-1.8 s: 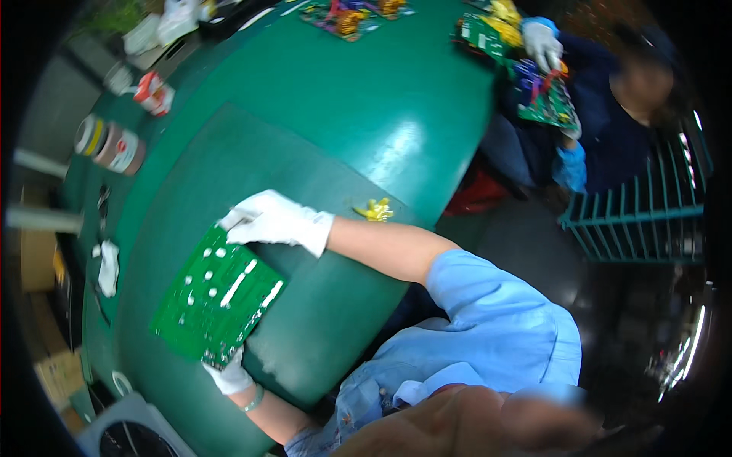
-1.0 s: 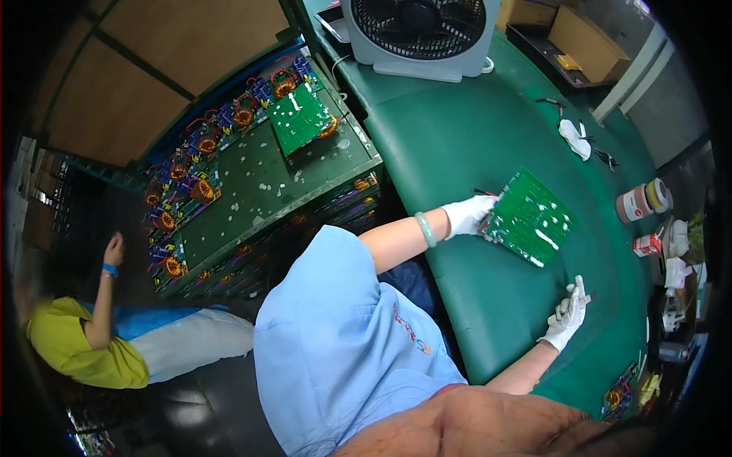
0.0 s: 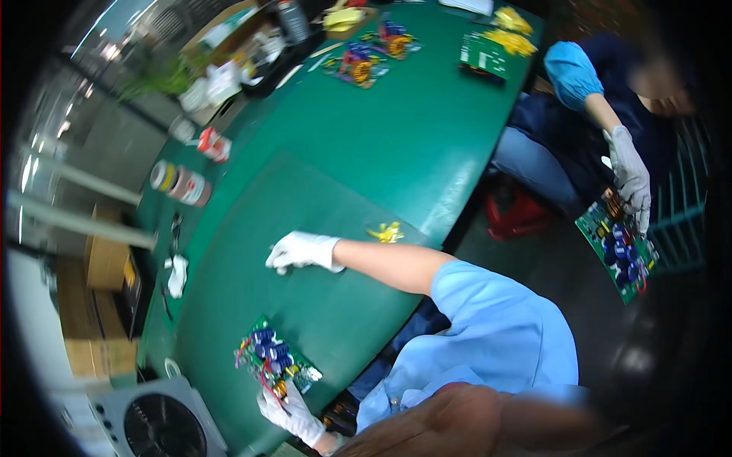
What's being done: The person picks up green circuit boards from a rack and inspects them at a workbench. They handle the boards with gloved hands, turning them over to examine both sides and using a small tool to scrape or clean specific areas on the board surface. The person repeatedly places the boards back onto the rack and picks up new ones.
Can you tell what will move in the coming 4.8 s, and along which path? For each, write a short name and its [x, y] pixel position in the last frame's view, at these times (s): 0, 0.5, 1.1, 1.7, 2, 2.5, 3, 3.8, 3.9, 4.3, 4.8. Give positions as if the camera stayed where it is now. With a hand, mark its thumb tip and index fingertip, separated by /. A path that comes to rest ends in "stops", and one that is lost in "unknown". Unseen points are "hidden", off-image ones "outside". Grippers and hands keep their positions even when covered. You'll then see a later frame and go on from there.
green circuit board with copper coil and blue capacitors: [276, 360] [282, 370] [281, 359] [281, 367] [277, 355] [270, 384] [282, 424] [277, 341] [277, 340] [289, 338] [304, 323]
small scraper blade with wrapped handle: [274, 247] [259, 259] [261, 250] [269, 252] [274, 241] [282, 225] [282, 223] hidden hidden hidden hidden
left hand: [286, 385]/[267, 382] [290, 348]/[268, 335] [293, 326]/[270, 311] [295, 340]/[265, 328] [294, 378]/[262, 380] [292, 408]/[276, 415] [292, 454]/[281, 436] [309, 362]/[301, 361] [277, 378]/[261, 381] [266, 362]/[240, 345] [304, 330]/[273, 314]
right hand: [276, 265]/[271, 267] [265, 278]/[260, 280] [268, 269]/[265, 272] [273, 271]/[271, 275] [284, 259]/[275, 259] [283, 242]/[280, 241] [281, 240]/[279, 238] [313, 314]/[279, 299] [319, 329]/[274, 307] [309, 323]/[270, 305] [311, 303]/[282, 291]

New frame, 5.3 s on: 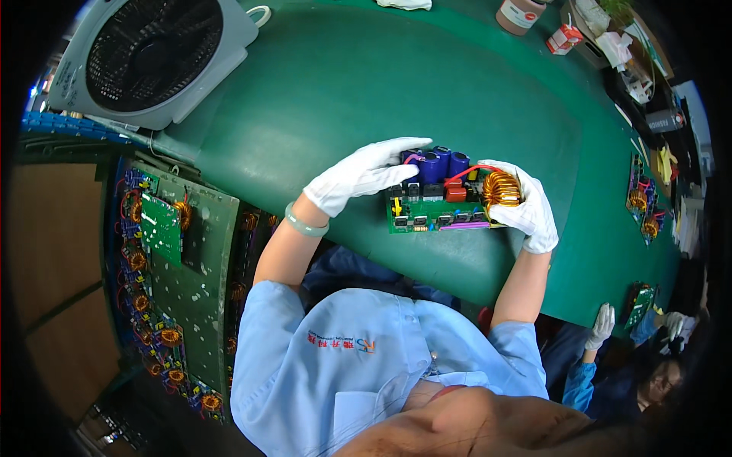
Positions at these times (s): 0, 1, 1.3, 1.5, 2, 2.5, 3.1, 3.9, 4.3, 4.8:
green circuit board with copper coil and blue capacitors: [448, 197] [455, 203] [455, 196] [458, 193] [469, 201] [446, 200] [454, 219] [458, 221] [441, 216] [440, 214]
left hand: [415, 173]/[427, 146] [413, 274]/[409, 154] [411, 274]/[408, 154] [413, 264]/[406, 151] [428, 255]/[439, 167] [414, 228]/[428, 158] [430, 243]/[470, 187] [463, 236]/[467, 183] [428, 154]/[432, 135] [411, 199]/[408, 189]
right hand: [487, 210]/[486, 168] [499, 213]/[492, 168] [513, 197]/[498, 162] [514, 193]/[503, 161] [510, 216]/[508, 176] [466, 226]/[478, 181] [456, 240]/[475, 202] [466, 235]/[482, 201] stops

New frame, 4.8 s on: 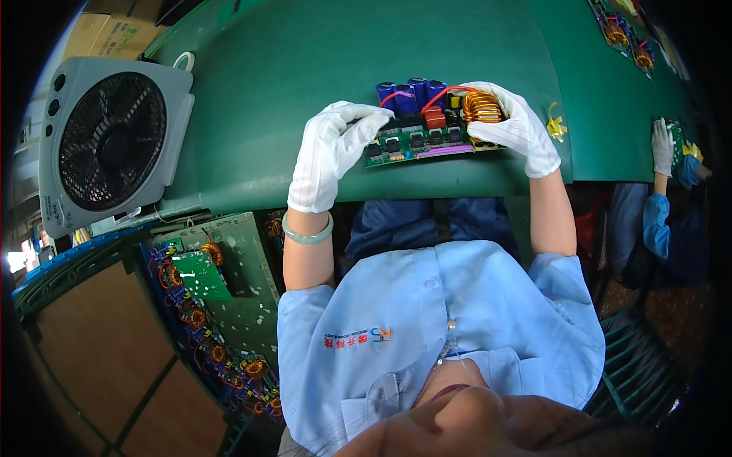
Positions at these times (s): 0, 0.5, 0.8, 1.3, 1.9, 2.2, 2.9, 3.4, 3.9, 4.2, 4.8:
green circuit board with copper coil and blue capacitors: [430, 125] [428, 123] [427, 123] [420, 84] [458, 101] [459, 123] [366, 192] [288, 436] [307, 418] [306, 413] [300, 410]
small scraper blade with wrapped handle: hidden hidden hidden hidden [489, 89] [490, 88] [504, 83] [495, 73] stops
left hand: [387, 121]/[383, 116] [400, 137]/[393, 132] [398, 139]/[392, 133] [323, 104]/[334, 104] [404, 143]/[394, 113] [353, 162]/[356, 127] [352, 178]/[326, 173] [283, 362]/[283, 376] [296, 350]/[296, 366] [290, 349]/[289, 362] [280, 354]/[284, 367]
right hand: [469, 128]/[464, 92] [471, 124]/[467, 90] [474, 126]/[467, 89] [447, 118]/[463, 80] [481, 90]/[478, 80] [484, 92]/[477, 85] [484, 87]/[476, 78] [479, 79]/[471, 71] stops

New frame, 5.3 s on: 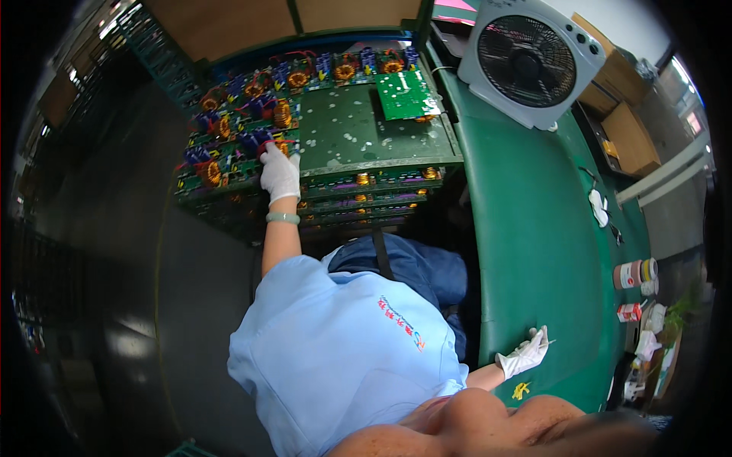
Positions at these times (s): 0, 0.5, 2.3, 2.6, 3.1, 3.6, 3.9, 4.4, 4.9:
green circuit board with copper coil and blue capacitors: [262, 152] [279, 113] stops
green circuit board with copper coil and blue capacitors: [406, 96] [406, 96] [538, 279] [531, 284] [534, 292] [527, 291] [534, 284] [515, 176] [539, 203]
small scraper blade with wrapped handle: [549, 343] [544, 342] [542, 338] [550, 346] [548, 359] [538, 359] [550, 352] [535, 347] [535, 351]
left hand: [296, 154]/[274, 148] [385, 113]/[393, 116] [526, 266]/[540, 257] [518, 274]/[536, 262] [506, 300]/[512, 294] [492, 317]/[503, 319] [493, 317]/[511, 316] [539, 183]/[540, 193] [579, 185]/[575, 206]
right hand: [544, 332]/[545, 327] [538, 333]/[540, 329] [534, 316]/[543, 310] [541, 328]/[550, 318] [542, 334]/[550, 328] [531, 331]/[547, 328] [543, 329]/[555, 318] [534, 328]/[538, 321] [530, 330]/[533, 324]

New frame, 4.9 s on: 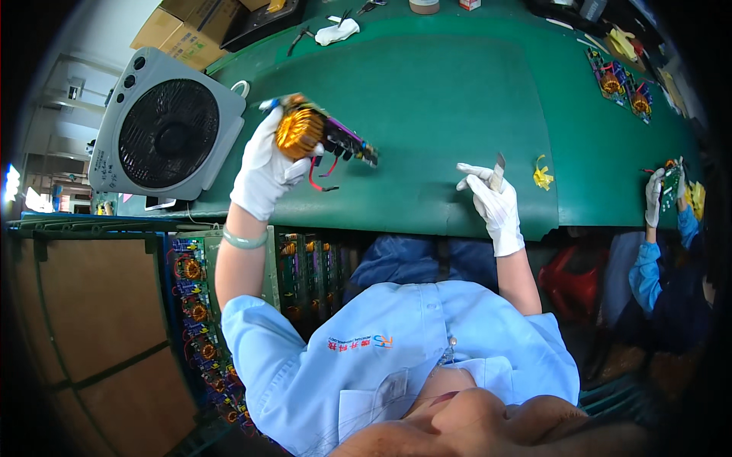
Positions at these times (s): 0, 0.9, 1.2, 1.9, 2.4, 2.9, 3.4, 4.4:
green circuit board with copper coil and blue capacitors: [321, 130] [384, 191] [423, 184] [451, 210] [448, 207] stops
left hand: [284, 113]/[311, 117] [418, 152]/[415, 166] [459, 147]/[451, 167] [390, 161]/[401, 148] [430, 187]/[429, 178] [402, 164]/[396, 170] [412, 165]/[407, 170] [340, 172]/[347, 172]
right hand: [469, 178]/[463, 167] [408, 205]/[398, 116] [449, 192]/[455, 128] [498, 229]/[485, 186] [495, 230]/[484, 186] [496, 229]/[486, 184] [499, 231]/[489, 188] [488, 221]/[481, 177]

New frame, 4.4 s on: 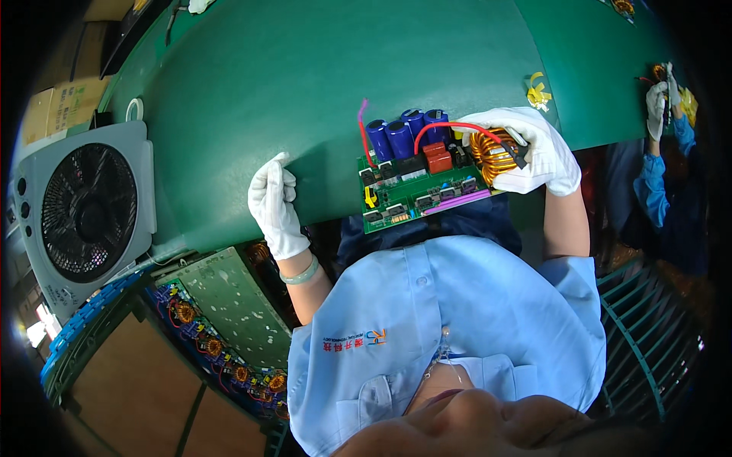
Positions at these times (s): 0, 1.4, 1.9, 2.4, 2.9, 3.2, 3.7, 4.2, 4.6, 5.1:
green circuit board with copper coil and blue capacitors: [429, 174] [454, 154] [443, 164] [429, 173] [429, 170] [428, 171] [429, 170] stops
left hand: [274, 165]/[283, 158] [286, 172]/[297, 162] [311, 198]/[310, 164] [392, 269]/[361, 159] [398, 252]/[364, 163] [396, 254]/[366, 164] [400, 249]/[369, 166] [388, 262]/[369, 155] [396, 258]/[385, 155] [339, 262]/[325, 141]
right hand: [491, 187]/[467, 123] [526, 170]/[503, 107] [518, 179]/[493, 113] [495, 186]/[470, 122] [490, 186]/[468, 122] [490, 186]/[468, 123] [489, 181]/[468, 124] [492, 182]/[470, 124] [492, 182]/[470, 120] [500, 177]/[477, 115]

